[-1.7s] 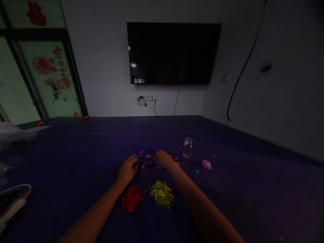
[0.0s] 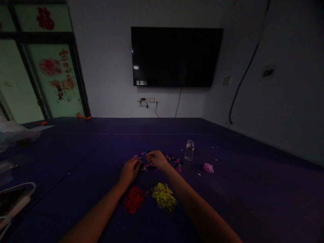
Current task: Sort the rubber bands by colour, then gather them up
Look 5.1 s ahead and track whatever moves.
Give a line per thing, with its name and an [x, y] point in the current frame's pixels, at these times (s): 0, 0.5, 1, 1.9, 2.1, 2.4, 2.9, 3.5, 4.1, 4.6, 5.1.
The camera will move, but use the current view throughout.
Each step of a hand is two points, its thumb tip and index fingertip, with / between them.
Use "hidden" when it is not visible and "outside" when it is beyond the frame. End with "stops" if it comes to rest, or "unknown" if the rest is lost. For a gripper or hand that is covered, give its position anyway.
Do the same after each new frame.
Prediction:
left hand: [140, 163]/[143, 164] [136, 160]/[138, 161] [135, 161]/[137, 162] [132, 163]/[135, 164] [130, 161]/[133, 161] [129, 160]/[132, 161] [130, 160]/[133, 162] [129, 159]/[132, 160] [131, 158]/[133, 160] [135, 160]/[138, 160] [138, 163]/[141, 162]
right hand: [149, 158]/[144, 158] [155, 165]/[151, 163] [154, 161]/[153, 162] [156, 160]/[152, 160] [159, 160]/[154, 158] [158, 159]/[152, 158] [155, 161]/[151, 162] [155, 162]/[151, 162] [155, 161]/[153, 162] [150, 160]/[147, 161] [141, 161]/[142, 162]

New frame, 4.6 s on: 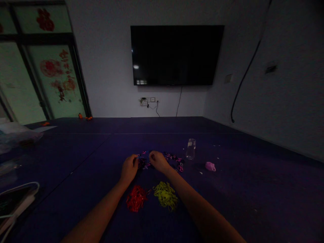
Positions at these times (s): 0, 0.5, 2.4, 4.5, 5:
left hand: [137, 160]/[140, 159] [140, 162]/[143, 162] [132, 163]/[134, 160] [141, 162]/[145, 157] [140, 162]/[147, 157]
right hand: [151, 159]/[148, 160] [143, 161]/[143, 161] unknown

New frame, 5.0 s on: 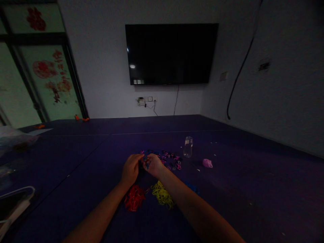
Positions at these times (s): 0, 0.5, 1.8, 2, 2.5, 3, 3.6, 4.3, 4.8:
small bunch of blue rubber bands: [145, 162] [151, 160] [144, 156] [154, 162] [186, 179] [185, 188] [185, 188] hidden hidden
left hand: [137, 162]/[145, 156] [138, 163]/[141, 159] [139, 161]/[142, 156] [140, 161]/[142, 156] [141, 161]/[143, 157] [141, 162]/[143, 157] [141, 162]/[144, 160] [142, 162]/[144, 165] [142, 162]/[145, 163]
right hand: [146, 156]/[148, 157] [152, 153]/[152, 155] [143, 153]/[146, 159] [155, 140]/[157, 148] [176, 177]/[181, 184] [180, 170]/[182, 181] [180, 171]/[181, 182] [161, 149]/[157, 147] [158, 155]/[155, 154]

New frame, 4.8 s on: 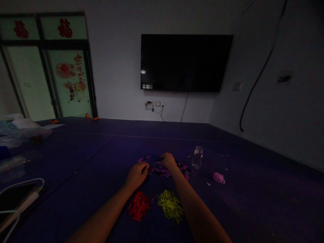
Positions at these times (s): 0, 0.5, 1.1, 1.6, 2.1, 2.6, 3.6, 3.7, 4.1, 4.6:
right hand: [164, 162]/[160, 160] [160, 165]/[156, 163] [153, 164]/[149, 162] [158, 162]/[153, 159] [160, 164]/[156, 163] [157, 163]/[153, 162] [156, 165]/[152, 163] [156, 166]/[151, 163] [154, 155]/[153, 151] [149, 156]/[152, 157]

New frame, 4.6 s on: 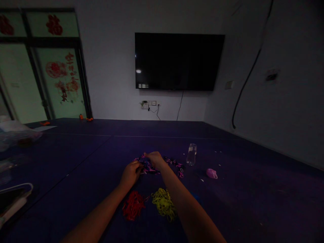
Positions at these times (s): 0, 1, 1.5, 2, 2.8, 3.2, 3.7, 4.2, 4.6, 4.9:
small bunch of blue rubber bands: [145, 159] [142, 162] [141, 163] [155, 172] [187, 192] hidden hidden hidden hidden hidden
left hand: [141, 168]/[145, 170] [138, 165]/[141, 164] [136, 164]/[142, 158] [137, 165]/[143, 154] [141, 167]/[146, 164] [140, 167]/[145, 165] [144, 169]/[148, 168] [147, 172]/[151, 169] [146, 169]/[149, 169] [146, 169]/[148, 171]

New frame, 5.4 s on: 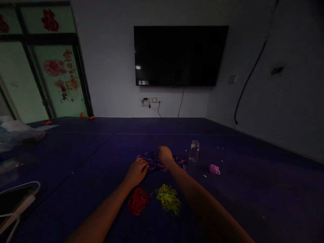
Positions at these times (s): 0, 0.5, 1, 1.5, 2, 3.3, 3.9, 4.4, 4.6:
right hand: [161, 153]/[157, 151] [170, 156]/[168, 154] [164, 161]/[163, 162] [164, 161]/[161, 164] [165, 161]/[161, 160] [167, 156]/[163, 155] [170, 151]/[169, 150] [169, 149]/[169, 152] [169, 148]/[170, 153]

